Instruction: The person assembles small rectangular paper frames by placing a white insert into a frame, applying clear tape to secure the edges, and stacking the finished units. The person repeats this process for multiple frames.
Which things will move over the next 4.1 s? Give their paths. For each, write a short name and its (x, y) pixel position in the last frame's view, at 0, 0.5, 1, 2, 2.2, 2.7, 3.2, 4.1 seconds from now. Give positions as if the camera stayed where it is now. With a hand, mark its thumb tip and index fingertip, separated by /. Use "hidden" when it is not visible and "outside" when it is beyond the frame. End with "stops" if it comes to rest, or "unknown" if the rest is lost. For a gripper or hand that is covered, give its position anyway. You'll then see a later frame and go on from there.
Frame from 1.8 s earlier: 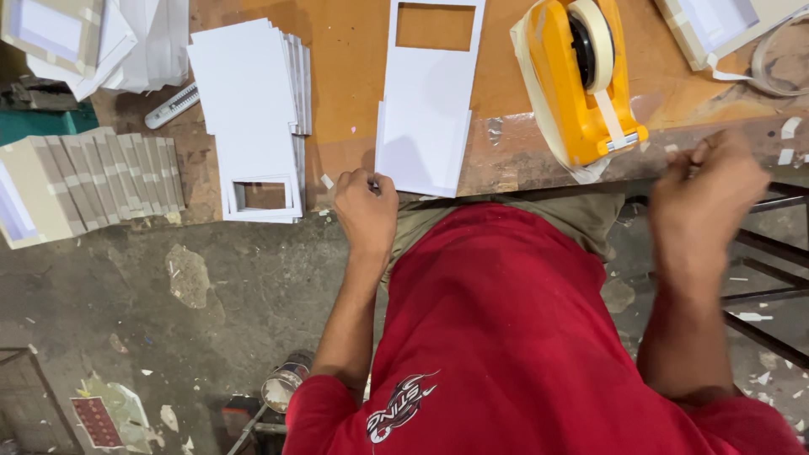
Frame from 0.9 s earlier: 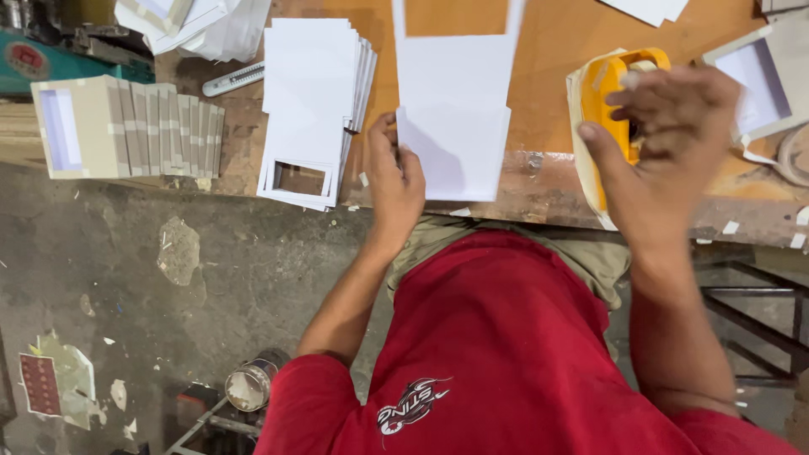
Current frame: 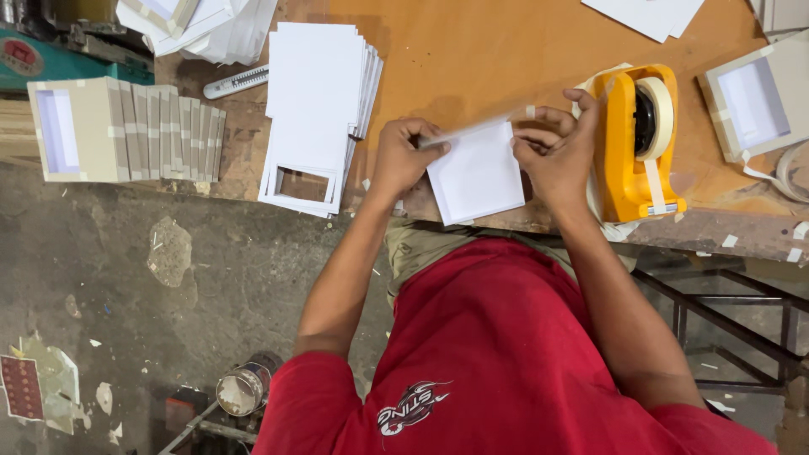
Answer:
windowed cardboard box frame, beige and white: (473, 164) (473, 159) (473, 167) (472, 196) stops
small piece of tape: (531, 112) (530, 109) (536, 107) (544, 133) (543, 131) (552, 143) (547, 140) (518, 140)
left hand: (447, 149)/(444, 137) (447, 141)/(449, 122) (445, 145)/(460, 130) (461, 180)/(459, 167) (459, 177)/(457, 164) stops
right hand: (515, 144)/(564, 95) (513, 143)/(566, 83) (513, 138)/(578, 80) (540, 152)/(585, 109) (544, 134)/(563, 102) (553, 139)/(550, 133) (547, 141)/(569, 96) (529, 134)/(512, 85)

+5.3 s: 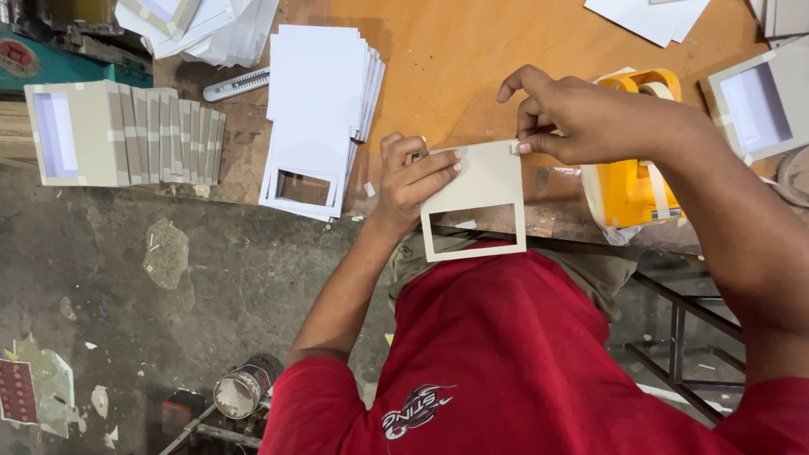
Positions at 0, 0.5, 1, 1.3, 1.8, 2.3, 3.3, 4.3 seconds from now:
windowed cardboard box frame, beige and white: (471, 200) (473, 200) (465, 153) (466, 160) (465, 166) (465, 167) (466, 165) (509, 150)
left hand: (457, 179)/(457, 167) (457, 179)/(458, 166) (439, 144)/(433, 126) (443, 143)/(433, 122) (441, 147)/(448, 123) (441, 149)/(448, 130) (443, 147)/(448, 129) (490, 211)/(464, 165)
right hand: (518, 151)/(506, 101) (514, 150)/(510, 97) (530, 119)/(535, 104) (500, 137)/(503, 126) (498, 136)/(520, 121) (498, 143)/(496, 95) (497, 139)/(499, 124) (683, 226)/(699, 210)

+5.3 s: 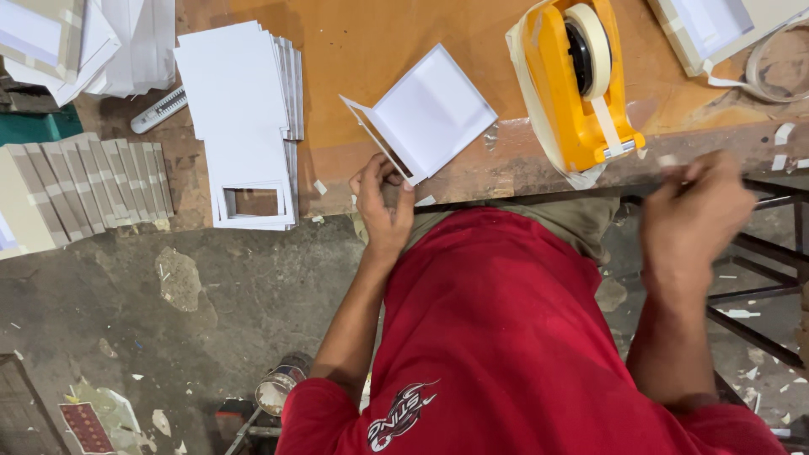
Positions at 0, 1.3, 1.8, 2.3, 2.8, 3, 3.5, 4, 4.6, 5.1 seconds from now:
windowed cardboard box frame, beige and white: (423, 119) (428, 74) (431, 73) (432, 71) (413, 97) (417, 94) (413, 89) (407, 95) (415, 97) (413, 97)
small piece of tape: (667, 161) (473, 139) (468, 134) (471, 130) (423, 170) hidden hidden hidden hidden hidden
left hand: (409, 180)/(385, 154) (387, 84)/(392, 79) (390, 86)/(391, 87) (393, 88)/(390, 86) (372, 91)/(384, 77) (364, 85)/(353, 52) (392, 180)/(374, 146) (384, 164)/(381, 148) stops
right hand: (671, 180)/(686, 186) (482, 140)/(501, 90) (477, 136)/(498, 83) (471, 131)/(500, 77) (440, 172)/(432, 160) (417, 173)/(418, 164) (398, 166)/(391, 157) (394, 168)/(384, 158) (400, 164)/(402, 156) (392, 162)/(380, 153)

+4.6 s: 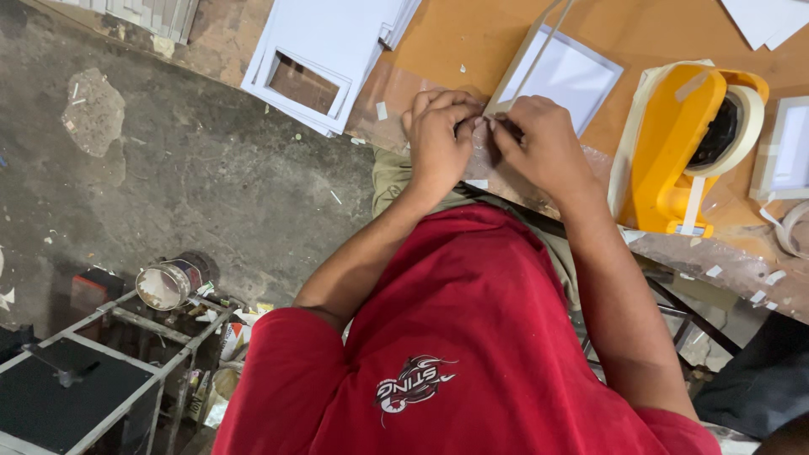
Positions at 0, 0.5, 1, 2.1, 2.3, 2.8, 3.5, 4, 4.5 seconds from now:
windowed cardboard box frame, beige and white: (554, 76) (557, 75) (559, 74) (555, 75) (554, 71) (556, 89) (538, 86) (540, 89) (541, 93)
left hand: (472, 122)/(479, 112) (475, 119)/(480, 107) (463, 135)/(483, 111) (479, 117)/(479, 112) (484, 120)/(472, 115) (471, 112)/(476, 63) (540, 156)/(536, 138) (537, 156)/(531, 144) (537, 158)/(532, 145)
right hand: (497, 131)/(501, 126) (494, 126)/(490, 110) (497, 121)/(490, 108) (497, 122)/(495, 110) (495, 121)/(500, 106) (573, 127)/(594, 116) (577, 132)/(582, 122) (709, 216)/(716, 214) (715, 214)/(725, 206)

